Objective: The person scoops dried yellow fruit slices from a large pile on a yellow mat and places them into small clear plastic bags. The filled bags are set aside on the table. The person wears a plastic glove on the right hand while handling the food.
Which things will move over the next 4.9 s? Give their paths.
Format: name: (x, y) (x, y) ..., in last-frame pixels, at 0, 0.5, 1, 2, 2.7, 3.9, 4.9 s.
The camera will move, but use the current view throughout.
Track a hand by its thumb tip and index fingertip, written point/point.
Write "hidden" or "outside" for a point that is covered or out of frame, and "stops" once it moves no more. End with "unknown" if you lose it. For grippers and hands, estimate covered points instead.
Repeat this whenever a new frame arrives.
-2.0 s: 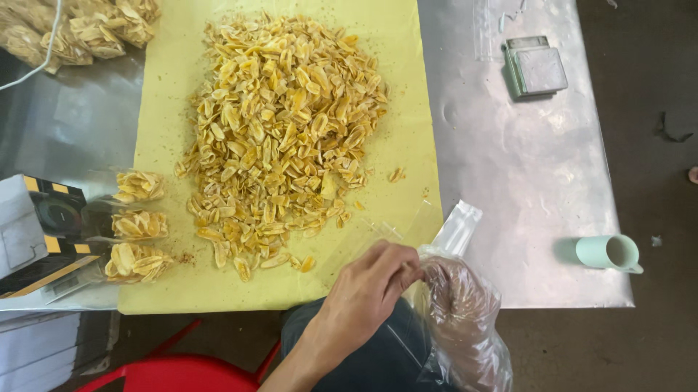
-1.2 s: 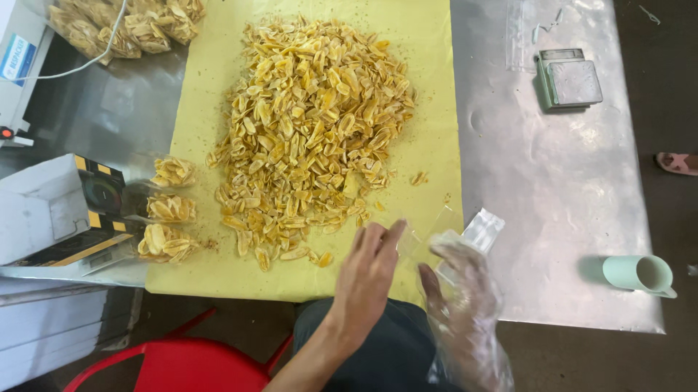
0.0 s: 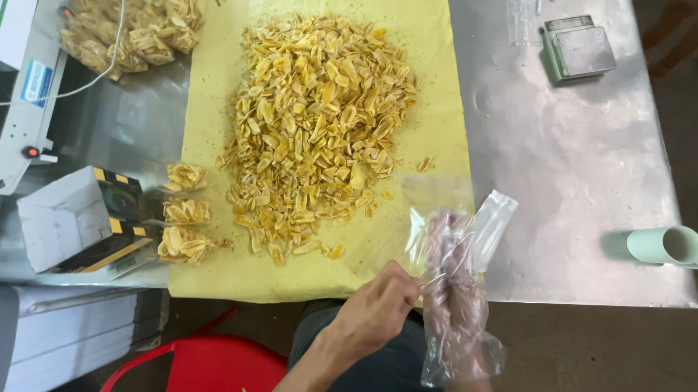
small clear plastic bag: (438, 223) (369, 242) (312, 240) (232, 236) (251, 223) (303, 164) (285, 178)
handful of dried yellow fruit slices: hidden hidden hidden hidden (347, 189) (337, 142) hidden
left hand: (419, 300)/(411, 298) (366, 322)/(362, 317) (286, 255)/(282, 244) (215, 248)/(206, 246) (233, 242)/(230, 235) (293, 179)/(297, 156) (274, 193)/(276, 169)
right hand: (440, 260)/(437, 238) (385, 245)/(389, 208) (309, 248)/(325, 221) (324, 204)/(311, 186) (327, 200)/(356, 174) (327, 147)/(341, 138) (319, 166)/(322, 146)

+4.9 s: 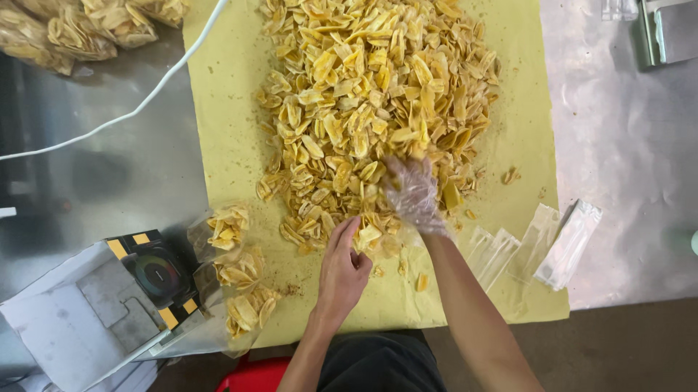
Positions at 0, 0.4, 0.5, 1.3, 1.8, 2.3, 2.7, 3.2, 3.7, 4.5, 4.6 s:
small clear plastic bag: (373, 234) (366, 241) (366, 242) (370, 222) (394, 218) (385, 221) (347, 223) (351, 240) (372, 219) (375, 241) (380, 257)
handful of dried yellow fruit slices: hidden hidden hidden (417, 179) (438, 196) (391, 217) hidden hidden hidden hidden hidden
handful of dried yellow fruit slices: hidden hidden hidden hidden hidden hidden hidden (389, 187) (430, 197) hidden hidden
left hand: (363, 258)/(356, 220) (357, 263)/(350, 226) (356, 266)/(349, 227) (367, 243)/(359, 204) (389, 234)/(380, 192) (373, 233)/(368, 193) (342, 252)/(334, 210) (344, 262)/(342, 220) (371, 240)/(364, 198) (364, 267)/(361, 222) (366, 286)/(364, 240)
right hand: (384, 185)/(387, 159) (413, 255)/(419, 246) (408, 243)/(411, 236) (434, 174)/(428, 167) (430, 209)/(444, 188) (400, 231)/(398, 203) (421, 251)/(409, 249) (402, 170)/(395, 172) (430, 197)/(434, 181) (409, 248)/(408, 241) (418, 265)/(416, 255)

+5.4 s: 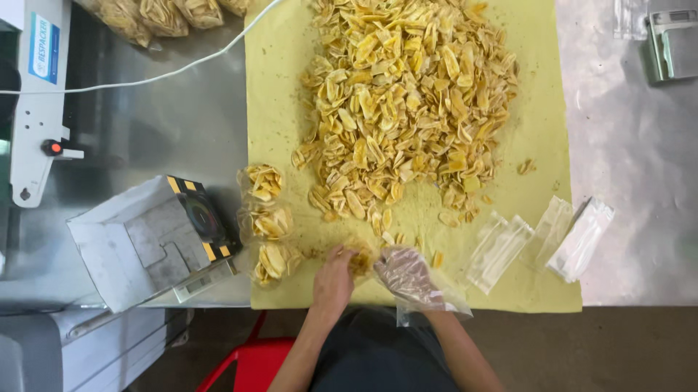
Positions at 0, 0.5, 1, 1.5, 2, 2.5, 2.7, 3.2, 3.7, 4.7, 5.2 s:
small clear plastic bag: (361, 261) (361, 261) (312, 226) (309, 213) (324, 235) (333, 232) (336, 244) (339, 232) (298, 222) (272, 219) (272, 219)
small clear plastic bag: (498, 252) (498, 252) (498, 252) (498, 252) (498, 252) (498, 252) (498, 252) (498, 252) (498, 252) (481, 226) (510, 227)
left hand: (348, 264)/(356, 242) (341, 265)/(349, 239) (306, 260)/(295, 242) (309, 234)/(298, 235) (325, 242)/(312, 228) (331, 247)/(329, 245) (340, 278)/(342, 269) (339, 252)/(342, 249) (320, 250)/(301, 230) (445, 243)/(443, 220) (465, 231)/(463, 226)
right hand: (377, 260)/(387, 258) (394, 258)/(401, 265) (416, 262)/(421, 267) (431, 228)/(442, 202) (432, 250)/(440, 229) (431, 257)/(438, 237) (434, 261)/(440, 240) (432, 268)/(439, 248) (445, 271)/(454, 254) (540, 288)/(546, 272) (548, 269)/(558, 248)

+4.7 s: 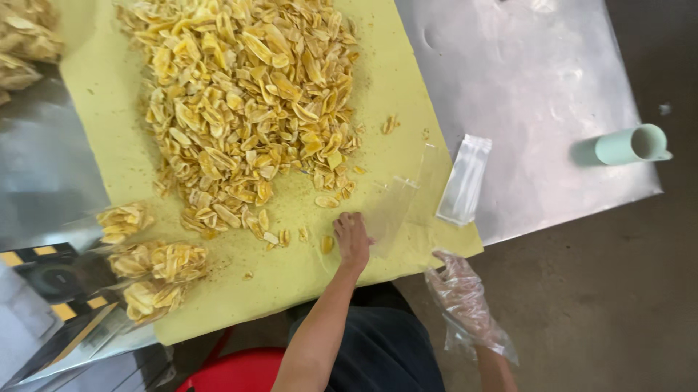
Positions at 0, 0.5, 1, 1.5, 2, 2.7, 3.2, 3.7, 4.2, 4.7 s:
small clear plastic bag: (384, 218) (406, 216) (446, 291) (433, 333) (428, 342) (416, 331) (399, 312) (407, 317) (388, 324) (369, 301)
left hand: (369, 242)/(358, 220) (375, 227)/(372, 222) (381, 215)/(376, 204) (395, 265)/(401, 261) (394, 275)/(400, 273) (395, 277)/(397, 269) (390, 265)/(381, 257) (392, 267)/(378, 255) (356, 264)/(368, 255) (365, 271)/(361, 227)
right hand: (427, 271)/(436, 252) (430, 249)/(437, 225) (423, 222)/(422, 228) (422, 239)/(422, 236) (418, 247)/(419, 247) (415, 257)/(417, 250) (400, 266)/(401, 270) (407, 270)/(406, 261) (405, 278)/(396, 268) (391, 285)/(384, 260)

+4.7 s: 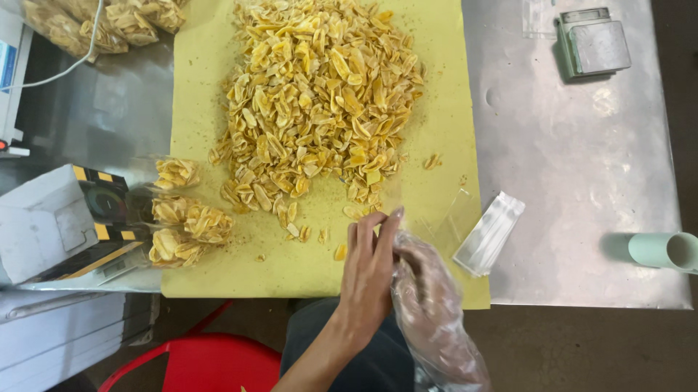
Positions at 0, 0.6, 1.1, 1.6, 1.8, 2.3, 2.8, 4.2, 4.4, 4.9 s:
small clear plastic bag: (399, 231) (439, 233) (419, 215) (442, 244) (433, 236) (342, 259) (312, 299) (290, 250) (289, 237) (281, 197)
handful of dried yellow fruit slices: hidden hidden hidden hidden hidden hidden hidden (337, 170) (338, 165) (335, 154)
left hand: (385, 258)/(392, 215) (424, 274)/(417, 265) (429, 287)/(424, 276) (438, 310)/(435, 302) (435, 312)/(434, 307) (320, 262)/(313, 250) (287, 308)/(294, 304) (263, 263)/(274, 252) (264, 249)/(275, 238) (260, 204)/(270, 192)
right hand: (405, 273)/(405, 248) (443, 247)/(450, 222) (447, 247)/(448, 219) (448, 231)/(441, 201) (454, 221)/(452, 190) (355, 295)/(343, 274) (282, 124)/(291, 94) (333, 177)/(332, 153) (336, 165)/(355, 149) (328, 163)/(347, 137)

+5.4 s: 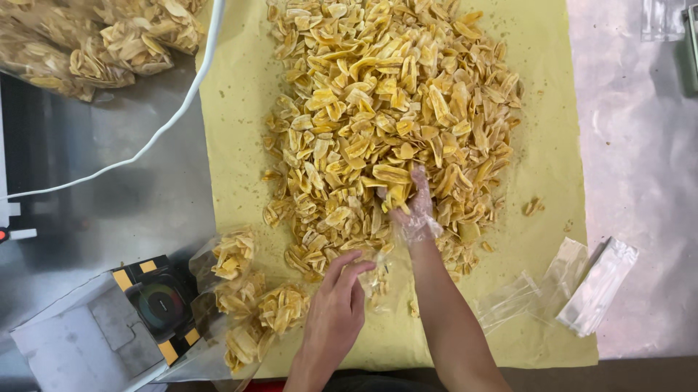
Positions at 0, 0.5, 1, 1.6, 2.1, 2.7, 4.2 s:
small clear plastic bag: (382, 274) (384, 241) (398, 242) (375, 236) (395, 242) (410, 227) (384, 276)
handful of dried yellow fruit slices: (395, 185) (437, 193) (414, 227) hidden hidden hidden hidden
handful of dried yellow fruit slices: hidden hidden hidden hidden (461, 129) (482, 161) hidden
left hand: (357, 284)/(368, 263) (372, 262)/(364, 223) (391, 259)/(377, 215) (363, 262)/(354, 223) (383, 262)/(376, 223) (406, 239)/(392, 199) (370, 301)/(367, 256)
right hand: (405, 179)/(407, 163) (463, 195)/(459, 166) (415, 235)/(437, 208) (499, 179)/(503, 148) (456, 147)/(465, 130) (480, 156)/(476, 149) (446, 266)/(454, 253)

